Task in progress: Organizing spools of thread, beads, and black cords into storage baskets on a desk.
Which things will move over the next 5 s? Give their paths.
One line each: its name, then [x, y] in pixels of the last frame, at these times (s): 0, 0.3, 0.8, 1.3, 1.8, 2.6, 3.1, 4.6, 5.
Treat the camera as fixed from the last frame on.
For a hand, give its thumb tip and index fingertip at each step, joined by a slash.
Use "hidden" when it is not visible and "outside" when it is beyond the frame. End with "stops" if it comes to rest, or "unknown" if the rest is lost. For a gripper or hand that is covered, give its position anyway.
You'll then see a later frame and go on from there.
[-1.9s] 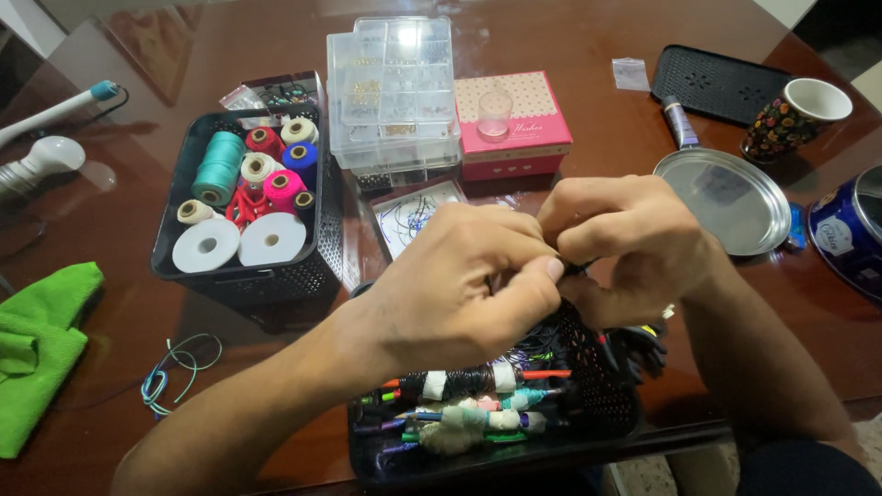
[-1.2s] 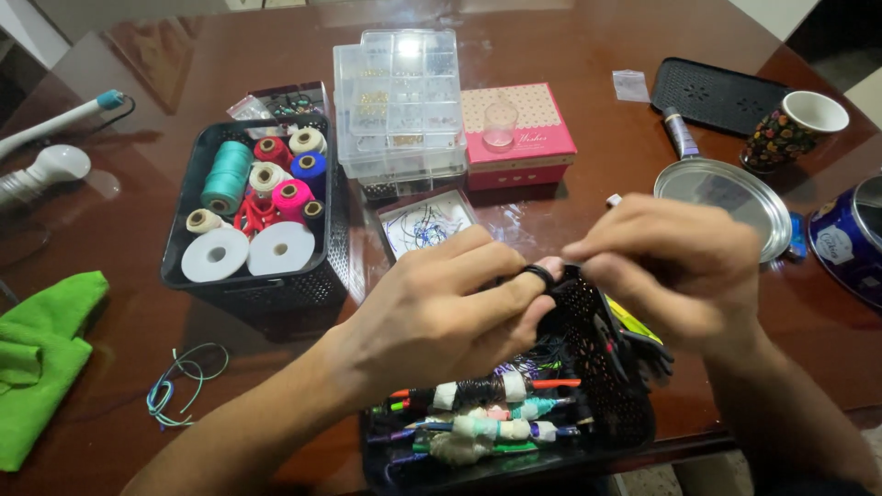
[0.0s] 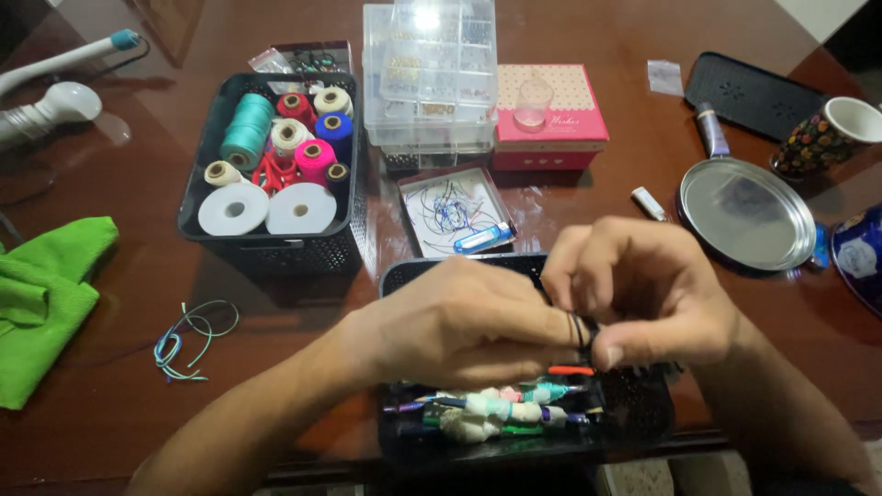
thin black cord: [582, 335] [589, 316] [556, 250] [553, 225] [551, 211] [551, 210] [560, 209] [513, 196] [528, 209]
left hand: [541, 374]/[572, 347] [543, 351]/[573, 333] [531, 282]/[551, 264] [537, 259]/[545, 232] [526, 250]/[548, 209] [531, 248]/[541, 214] [528, 252]/[558, 202] [495, 177]/[517, 184] [507, 180]/[523, 223]
right hand: [605, 359]/[607, 312] [603, 344]/[595, 295] [595, 277]/[589, 249] [583, 244]/[593, 208] [623, 265]/[618, 236] [606, 279]/[582, 235] [637, 361]/[580, 298] [552, 298]/[518, 261] [572, 352]/[510, 298]

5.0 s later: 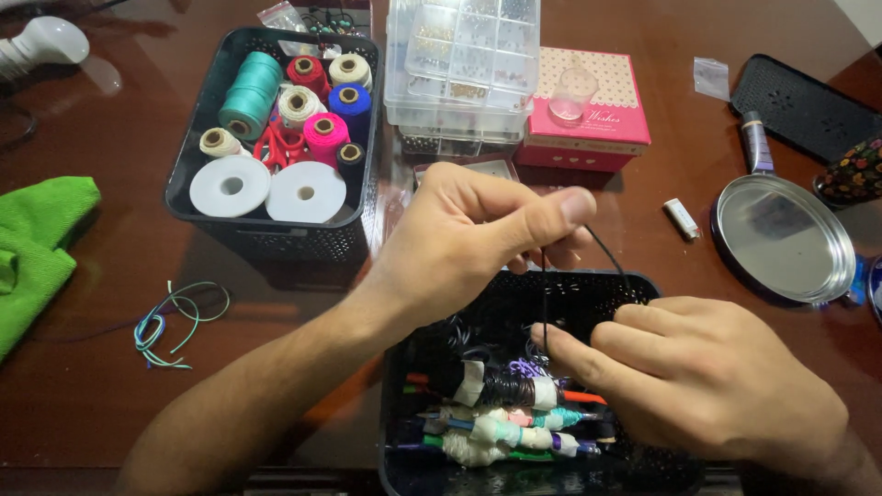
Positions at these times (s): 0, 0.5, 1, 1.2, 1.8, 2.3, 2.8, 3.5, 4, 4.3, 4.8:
thin black cord: [579, 231] [567, 275] [598, 258] [600, 269] [615, 330] [594, 225] [609, 293] [597, 269] [612, 284] [605, 295] [608, 317]
left hand: [567, 201]/[573, 249] [565, 244]/[570, 265] [587, 273]/[613, 270] [578, 282]/[611, 283] [593, 352]/[616, 352] [572, 272]/[616, 224] [579, 314]/[614, 305] [571, 298]/[595, 287] [587, 311]/[575, 323] [579, 327]/[595, 320] [591, 347]/[598, 333]
right hand: [606, 393]/[545, 329] [591, 412]/[542, 346] [601, 418]/[552, 360] [644, 448]/[588, 375] [621, 236]/[610, 212] [621, 292]/[612, 258] [614, 256]/[613, 219] [607, 280]/[592, 242] [642, 284]/[627, 272] [629, 282]/[603, 280] [635, 306]/[624, 304]

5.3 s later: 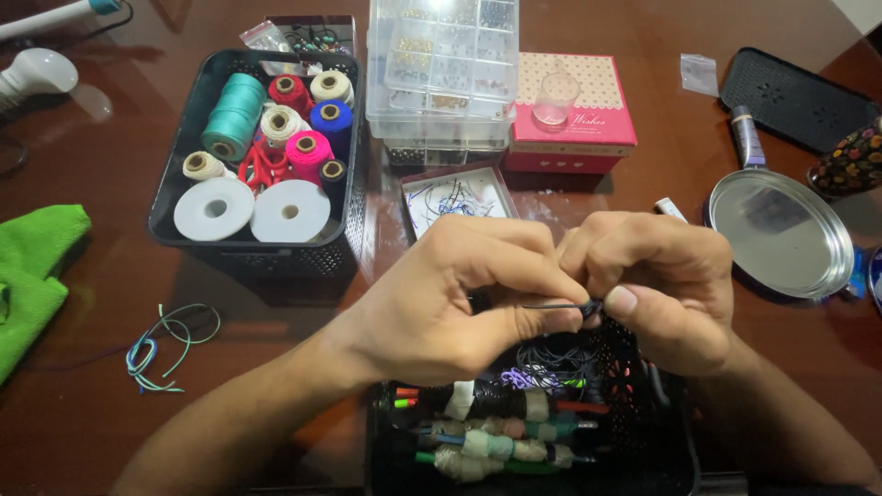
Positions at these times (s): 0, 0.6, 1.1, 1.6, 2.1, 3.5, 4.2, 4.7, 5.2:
thin black cord: [591, 309] [605, 297] [621, 265] [607, 236] [583, 215] [591, 228] [570, 228] [566, 242] [560, 243]
left hand: [568, 325]/[574, 320] [574, 334]/[591, 311] [603, 362]/[598, 303] [619, 351]/[601, 241] [595, 318]/[585, 232] [611, 358]/[599, 234] [578, 290]/[574, 237] [552, 273]/[553, 251] [546, 263]/[547, 229]
right hand: [623, 296]/[601, 294] [629, 288]/[599, 264] [600, 264]/[599, 219] [597, 231]/[593, 187] [610, 212]/[647, 162] [604, 216]/[627, 205] [589, 241]/[579, 232] [574, 235]/[551, 231] [565, 224]/[548, 222]

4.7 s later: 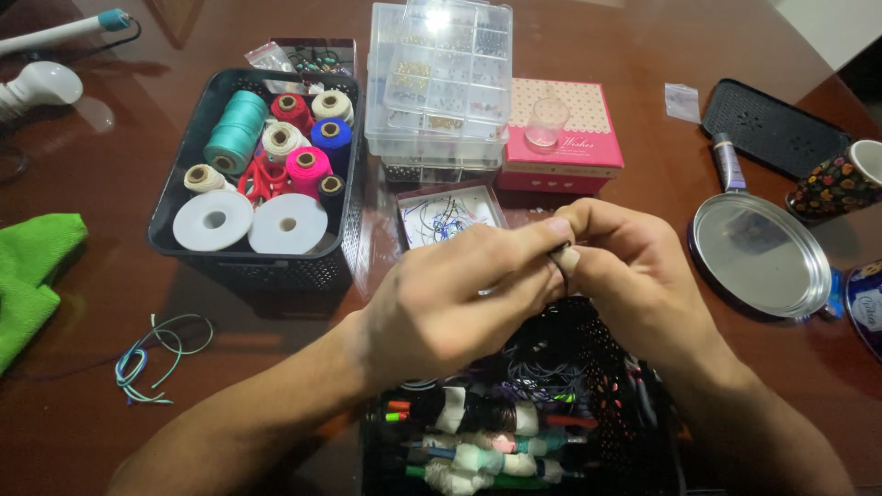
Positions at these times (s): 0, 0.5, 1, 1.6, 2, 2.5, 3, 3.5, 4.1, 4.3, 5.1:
thin black cord: [560, 256] [554, 258] [568, 242] [540, 276] [548, 244] [542, 228] [550, 239] [553, 243] [554, 271] [558, 288] [553, 295]
left hand: [546, 286]/[546, 264] [541, 276]/[541, 244] [505, 239]/[525, 187] [527, 297]/[545, 255] [527, 256]/[538, 235] [524, 242]/[533, 230] [531, 263]/[532, 254] [542, 263]/[543, 249] [548, 276]/[548, 270] [550, 300]/[552, 291] [545, 310]/[555, 294]
right hand: [567, 250]/[546, 246] [559, 240]/[542, 238] [586, 242]/[576, 236] [551, 292]/[561, 271] [537, 284]/[519, 223] [543, 272]/[525, 263] [557, 260]/[532, 254] [574, 254]/[573, 247] [586, 303]/[580, 270] [572, 305]/[565, 267] [557, 293]/[560, 275]

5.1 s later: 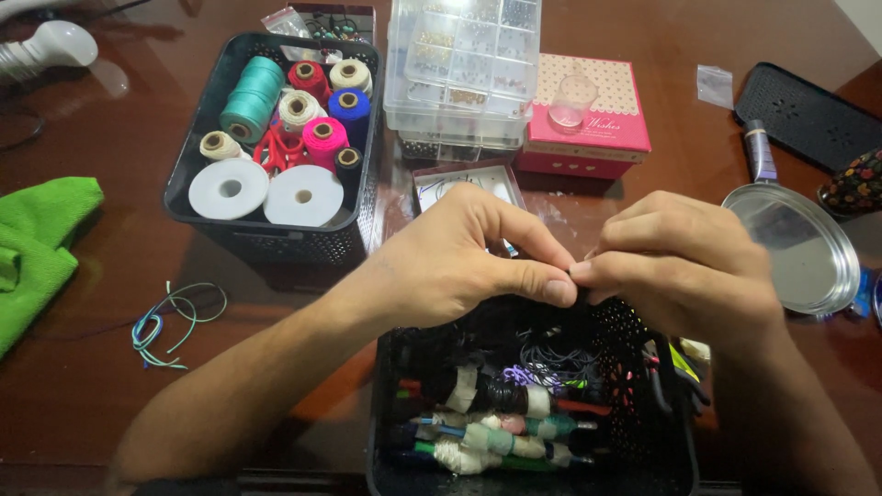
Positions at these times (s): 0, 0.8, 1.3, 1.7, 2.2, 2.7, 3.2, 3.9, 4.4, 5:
thin black cord: [577, 282] [571, 230] [552, 237] [560, 240] [562, 230] [562, 228] [575, 231] [587, 226] [593, 226] [561, 185]
left hand: [569, 298]/[579, 282] [562, 256]/[564, 231] [544, 253]/[547, 241] [558, 263]/[562, 246] [561, 245]/[572, 238] [555, 239]/[566, 226] [566, 257]/[566, 263] [567, 246]/[576, 221] [576, 244]/[578, 243] [545, 196]/[559, 180]
right hand: [583, 281]/[587, 262] [586, 241]/[587, 239] [585, 241]/[570, 217] [583, 247]/[584, 224] [588, 229]/[581, 214] [577, 238]/[582, 214] [584, 219]/[580, 212] [591, 233]/[601, 207] [635, 210]/[604, 207] [566, 222]/[577, 199]

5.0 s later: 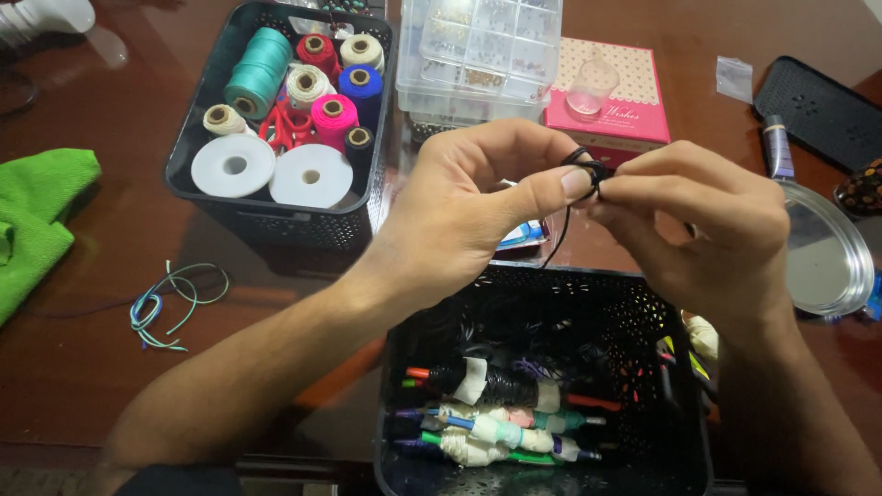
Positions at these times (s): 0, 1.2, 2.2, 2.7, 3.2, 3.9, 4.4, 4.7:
thin black cord: [587, 174] [600, 198] [606, 208] [605, 209] [598, 205] [592, 184] [605, 186] [613, 181]
left hand: [573, 184]/[587, 168] [587, 208]/[598, 193] [585, 216]/[601, 191] [585, 220]/[600, 180] [598, 229]/[612, 172] [576, 193]/[593, 168] [571, 193]/[585, 170] [570, 198]/[581, 180]
right hand: [587, 213]/[601, 189] [686, 200]/[687, 184] [638, 232]/[665, 219] [621, 235]/[649, 234] [609, 216]/[629, 203] [602, 205]/[606, 175] [590, 214]/[641, 117] [610, 205]/[633, 133]

